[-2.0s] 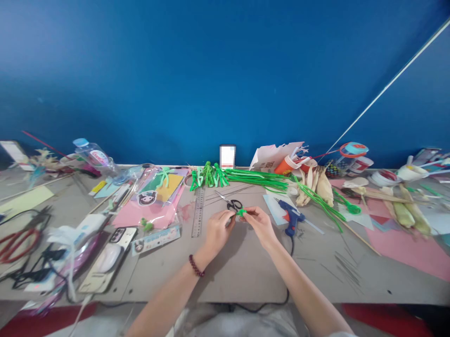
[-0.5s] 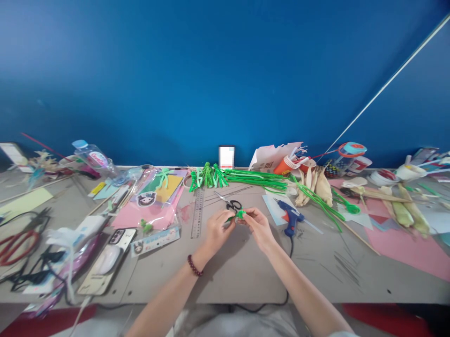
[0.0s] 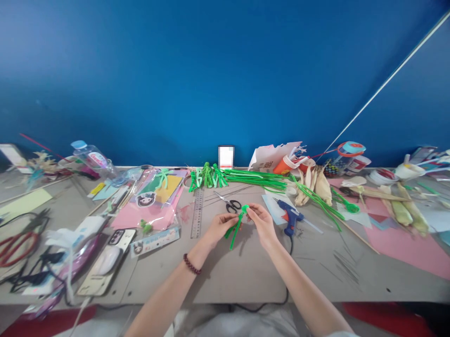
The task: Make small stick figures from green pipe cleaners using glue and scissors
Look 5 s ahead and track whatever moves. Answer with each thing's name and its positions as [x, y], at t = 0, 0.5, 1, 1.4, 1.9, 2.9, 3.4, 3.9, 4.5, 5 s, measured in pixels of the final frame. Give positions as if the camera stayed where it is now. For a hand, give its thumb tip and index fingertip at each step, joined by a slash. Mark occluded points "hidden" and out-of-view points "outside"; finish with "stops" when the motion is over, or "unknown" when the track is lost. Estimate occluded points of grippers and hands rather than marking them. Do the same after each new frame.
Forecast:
green pipe cleaner figure: [239, 220] [236, 216] [238, 217] [237, 216] [237, 217] [236, 216] [237, 216] [236, 215] [235, 215] [231, 214]
left hand: [241, 219]/[242, 218] [235, 214]/[235, 212] [238, 216]/[238, 217] [235, 214]/[234, 211] [234, 213]/[234, 213] [235, 214]/[234, 213] [236, 214]/[234, 212] [235, 213]/[234, 210] [235, 213]/[237, 214] [233, 210]/[236, 213]
right hand: [247, 210]/[248, 206] [240, 216]/[239, 211] [238, 220]/[234, 218] [237, 219]/[233, 218] [236, 221]/[233, 221] [236, 220]/[234, 221] [237, 219]/[235, 222] [237, 219]/[235, 222] [238, 218]/[235, 226] [283, 215]/[288, 225]

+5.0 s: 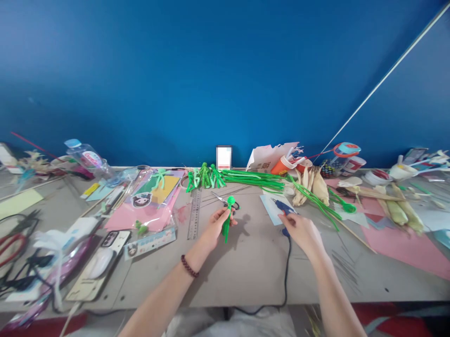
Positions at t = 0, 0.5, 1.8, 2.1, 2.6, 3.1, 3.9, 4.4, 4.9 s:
blue hot glue gun: [288, 212] [289, 213] [266, 218] [258, 224] stops
right hand: [281, 215]/[286, 226] [284, 218]/[292, 233] [260, 225]/[255, 225] [252, 229]/[250, 232] stops

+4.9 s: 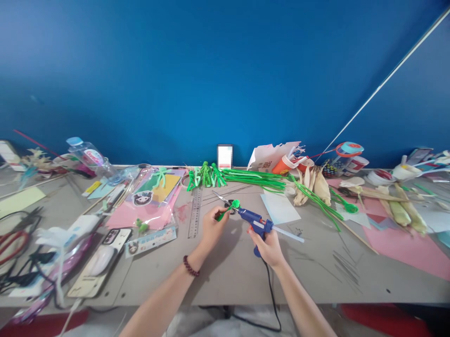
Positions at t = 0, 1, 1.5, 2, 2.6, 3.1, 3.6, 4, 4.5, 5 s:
green pipe cleaner figure: [230, 210] [228, 212] [232, 211] [239, 216] [226, 207] [226, 208] [230, 216] [233, 210] [233, 214] [233, 214]
blue hot glue gun: [258, 225] [259, 223] [267, 219] [273, 216] [274, 217] [292, 212] [290, 213] [288, 213] stops
left hand: [230, 211]/[229, 215] [229, 206]/[231, 212] [232, 209]/[234, 214] [238, 216]/[237, 219] [226, 212]/[226, 210] [229, 212]/[232, 212] [235, 211]/[237, 213] [234, 205]/[239, 211] [235, 211]/[237, 218] [235, 212]/[238, 219]
right hand: [250, 230]/[249, 234] [250, 228]/[250, 233] [259, 221]/[256, 227] [269, 217]/[261, 226] [282, 214]/[264, 223] [292, 204]/[292, 225] unknown

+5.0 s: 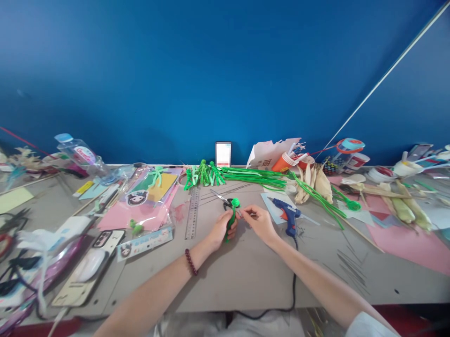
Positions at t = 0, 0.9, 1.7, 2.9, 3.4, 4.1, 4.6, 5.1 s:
left hand: [235, 211]/[238, 218] [234, 210]/[239, 215] [236, 211]/[241, 214] [234, 210]/[240, 215] [232, 209]/[238, 213] [236, 213]/[242, 210] [237, 214]/[241, 210] [234, 210]/[234, 210]

